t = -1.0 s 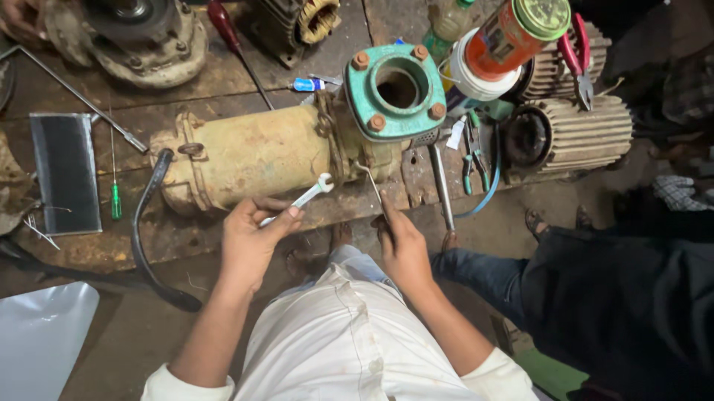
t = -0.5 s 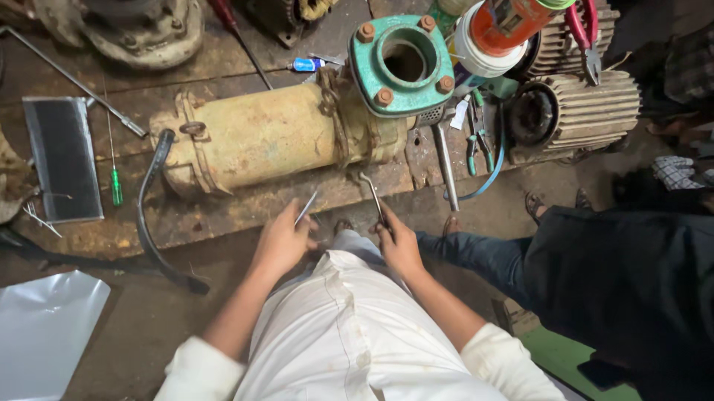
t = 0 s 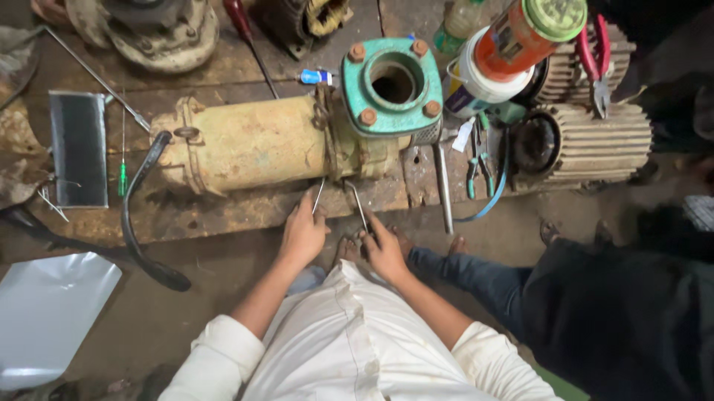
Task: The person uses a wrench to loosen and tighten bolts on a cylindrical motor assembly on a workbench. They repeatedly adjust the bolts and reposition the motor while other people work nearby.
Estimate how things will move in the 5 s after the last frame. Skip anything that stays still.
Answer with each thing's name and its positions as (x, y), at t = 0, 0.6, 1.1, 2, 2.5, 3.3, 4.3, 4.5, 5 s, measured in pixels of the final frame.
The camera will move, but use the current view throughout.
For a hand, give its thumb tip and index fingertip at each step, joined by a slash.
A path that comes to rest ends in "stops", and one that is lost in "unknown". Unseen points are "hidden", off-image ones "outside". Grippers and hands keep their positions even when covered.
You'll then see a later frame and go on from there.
long offset ring spanner: (361, 213) (351, 203) (350, 202) (350, 201) (366, 215) (345, 213) (352, 218) (365, 217) (356, 217)
left hand: (320, 209)/(315, 189) (316, 201)/(309, 174) (315, 194)/(308, 173) (322, 179)/(321, 172) (324, 181)/(318, 172) (324, 181)/(317, 171) (325, 177)/(328, 181) (324, 177)/(324, 176) (323, 175)/(320, 175)
right hand: (360, 230)/(363, 202) (342, 219)/(350, 190) (346, 219)/(350, 188) (345, 223)/(352, 187) (359, 195)/(356, 194) (348, 214)/(338, 222) (354, 206)/(346, 217) (356, 188)/(352, 201) (358, 206)/(350, 214)

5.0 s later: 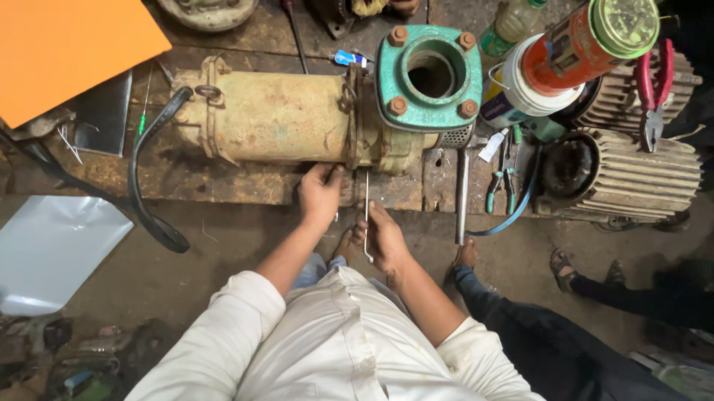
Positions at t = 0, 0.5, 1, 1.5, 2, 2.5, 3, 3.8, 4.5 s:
long offset ring spanner: (367, 212) (378, 201) (359, 210) (358, 210) (356, 211) (368, 200) (366, 208) (368, 215) (362, 212)
right hand: (372, 201)/(362, 207) (371, 180)/(364, 187) (364, 202)/(357, 208) (362, 204)/(351, 209) (362, 203)/(356, 208) (373, 179)/(366, 184) (369, 200)/(358, 209) (369, 185)/(362, 198) (368, 199)/(359, 208)

